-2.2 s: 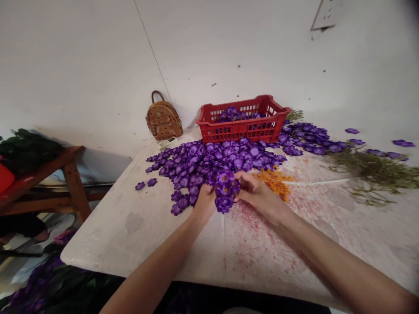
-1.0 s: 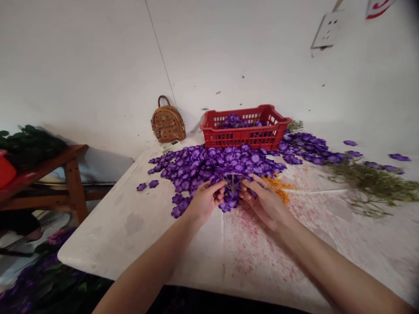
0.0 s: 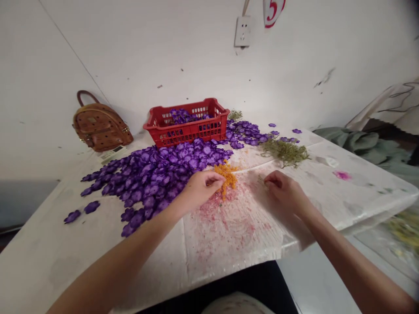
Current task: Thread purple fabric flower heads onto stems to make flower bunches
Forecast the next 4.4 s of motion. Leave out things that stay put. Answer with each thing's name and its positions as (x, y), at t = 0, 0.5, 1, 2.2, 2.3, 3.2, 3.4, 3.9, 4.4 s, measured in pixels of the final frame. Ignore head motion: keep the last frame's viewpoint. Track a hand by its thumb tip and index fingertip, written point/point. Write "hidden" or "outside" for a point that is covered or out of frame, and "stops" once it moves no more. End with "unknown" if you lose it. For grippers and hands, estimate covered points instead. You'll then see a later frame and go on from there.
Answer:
green branched plastic stem: (266, 181) (232, 186) (197, 192) (197, 192) (196, 193) (182, 235) (177, 226) (168, 223) (168, 223)
purple fabric flower head: hidden hidden hidden hidden hidden hidden hidden (105, 191) (161, 193)
left hand: (224, 183)/(228, 183) (225, 188)/(228, 183) (196, 191)/(196, 191) (199, 194)/(199, 194) (196, 192)/(196, 192) (119, 197)/(122, 193) (109, 194)/(109, 185) (106, 187)/(108, 190) (157, 193)/(153, 202)
right hand: (270, 185)/(267, 184) (230, 187)/(233, 192) (200, 190)/(203, 199) (197, 190)/(200, 192) (197, 190)/(199, 192) (186, 229)/(190, 233) (189, 224)/(189, 226) (192, 208)/(192, 209) (156, 198)/(169, 201)

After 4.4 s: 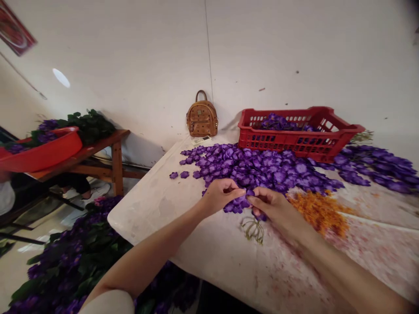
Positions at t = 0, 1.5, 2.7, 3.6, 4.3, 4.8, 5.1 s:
purple fabric flower head: (248, 193) (266, 196) stops
left hand: (245, 191)/(235, 197) (264, 189)/(251, 200) (268, 197)/(264, 199) stops
right hand: (245, 195)/(252, 204) (265, 198)/(276, 208) (273, 193)/(278, 205) (270, 195)/(270, 199) stops

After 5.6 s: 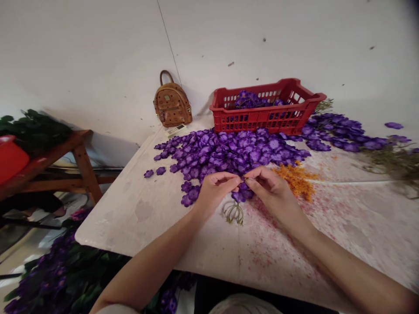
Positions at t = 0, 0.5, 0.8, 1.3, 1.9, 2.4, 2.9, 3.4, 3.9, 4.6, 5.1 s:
purple fabric flower head: (243, 180) (242, 180) (242, 179) (242, 180) (241, 180) (243, 179) (185, 189) (157, 192) (156, 202) (159, 199) (159, 199)
left hand: (241, 179)/(241, 182) (242, 180)/(241, 183) (242, 180)/(241, 183) (240, 181)/(241, 183) (239, 181)/(240, 185) (241, 182)/(240, 184) (189, 182)/(185, 185) (151, 191)/(153, 192) (164, 199)/(169, 197) (192, 152)/(193, 150) (199, 144)/(201, 147)
right hand: (246, 179)/(244, 183) (245, 180)/(244, 186) (246, 180)/(244, 185) (245, 181)/(243, 184) (244, 181)/(242, 185) (247, 176)/(249, 184) (245, 173)/(250, 176) (174, 187)/(176, 187) (203, 188)/(199, 192) (227, 176)/(222, 173) (233, 164)/(231, 165)

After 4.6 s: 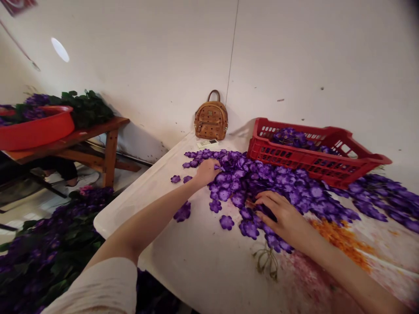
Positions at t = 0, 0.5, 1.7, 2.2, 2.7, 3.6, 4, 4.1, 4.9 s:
purple fabric flower head: hidden (281, 208) (295, 223) (291, 220) (286, 221) (287, 223) (285, 220) (285, 219) (292, 224)
left hand: (221, 171)/(222, 169) (236, 168)/(236, 170) (284, 204)/(295, 206) outside outside/(363, 309) (281, 219)/(273, 227) (285, 216)/(277, 233) (283, 215)/(276, 230) (290, 218)/(279, 228)
right hand: (259, 211)/(254, 206) (274, 203)/(270, 203) (305, 219)/(306, 233) (298, 217)/(303, 236) (291, 218)/(297, 235) (302, 219)/(296, 232) (290, 224)/(289, 231) (290, 225)/(294, 238) (293, 223)/(302, 240)

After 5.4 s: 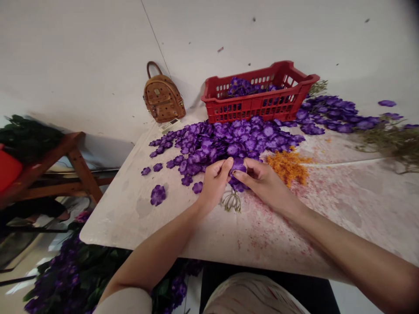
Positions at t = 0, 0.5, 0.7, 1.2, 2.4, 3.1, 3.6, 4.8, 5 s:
purple fabric flower head: (238, 166) (236, 167) (235, 168) (235, 171) (236, 169) (238, 166) (241, 166) (240, 175) (239, 176)
left hand: (234, 157)/(225, 176) (234, 161)/(235, 165) (234, 158)/(228, 171) (234, 157)/(227, 181) (235, 160)/(230, 178) (237, 164)/(232, 170) (241, 167)/(240, 167) (236, 167)/(237, 168) (235, 167)/(237, 168)
right hand: (233, 171)/(249, 178) (237, 167)/(247, 175) (235, 169)/(248, 177) (235, 169)/(249, 180) (237, 167)/(247, 177) (239, 166)/(242, 170) (242, 165)/(243, 168) (239, 165)/(243, 171) (239, 166)/(243, 172)

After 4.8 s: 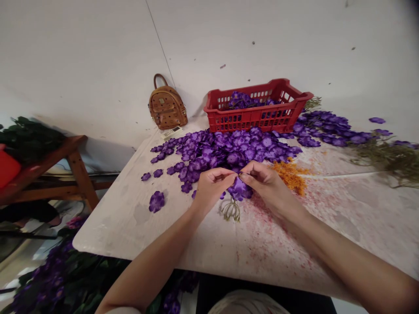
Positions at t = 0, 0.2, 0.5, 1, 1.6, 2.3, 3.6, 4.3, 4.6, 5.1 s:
purple fabric flower head: (240, 184) (239, 184) (239, 183) (237, 178) (237, 179) (237, 178) (238, 179) (240, 181) (243, 176) (225, 191)
left hand: (236, 176)/(237, 177) (234, 175)/(237, 177) (235, 176)/(236, 179) (234, 174)/(234, 177) (234, 174)/(236, 176) (232, 173)/(233, 177) (236, 176)/(237, 178) (238, 178)/(239, 181) (232, 174)/(232, 177) (181, 186)/(182, 188)
right hand: (239, 174)/(242, 180) (238, 175)/(242, 180) (239, 174)/(240, 179) (244, 173)/(242, 175) (241, 174)/(240, 178) (244, 176)/(242, 176) (240, 176)/(241, 176) (243, 177)/(242, 180) (250, 168)/(253, 171) (227, 186)/(231, 188)

